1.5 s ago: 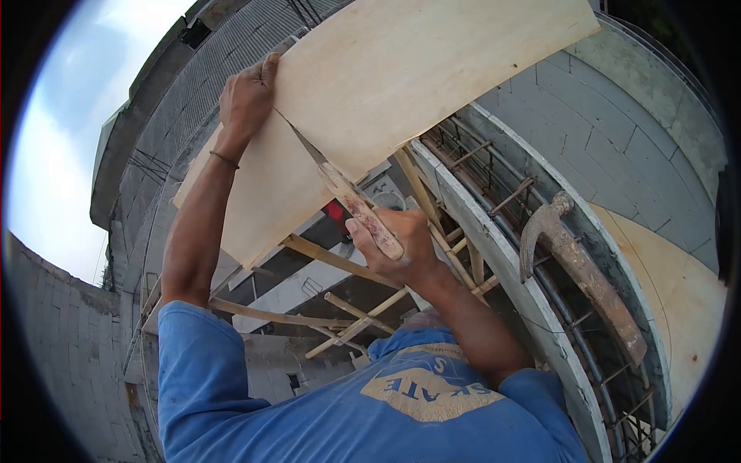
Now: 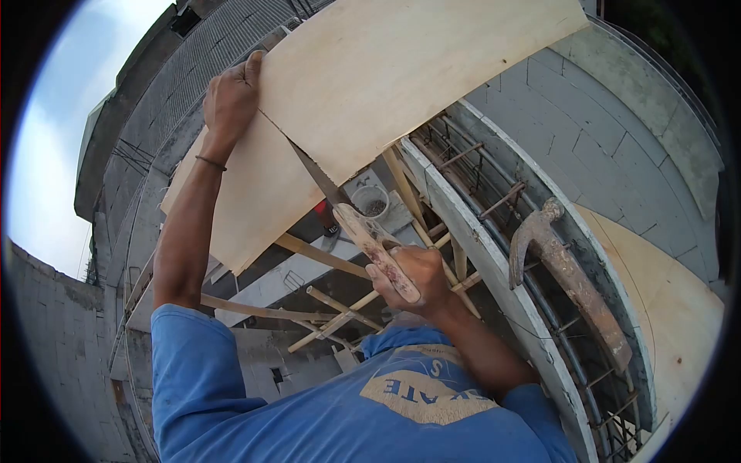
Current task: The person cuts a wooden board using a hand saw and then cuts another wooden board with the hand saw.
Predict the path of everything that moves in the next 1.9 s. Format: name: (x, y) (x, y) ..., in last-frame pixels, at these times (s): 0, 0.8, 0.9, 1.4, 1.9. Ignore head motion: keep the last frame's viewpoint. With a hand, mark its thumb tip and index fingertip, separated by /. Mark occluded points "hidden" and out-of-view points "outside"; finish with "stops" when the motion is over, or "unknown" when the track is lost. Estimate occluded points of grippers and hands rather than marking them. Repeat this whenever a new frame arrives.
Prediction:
hand saw with wooden handle: (346, 212) (400, 275) (391, 253) (400, 260) (407, 266)
right hand: (384, 280)/(399, 277) (437, 324)/(439, 318) (420, 309)/(424, 303) (428, 312)/(434, 309) (432, 318)/(437, 311)

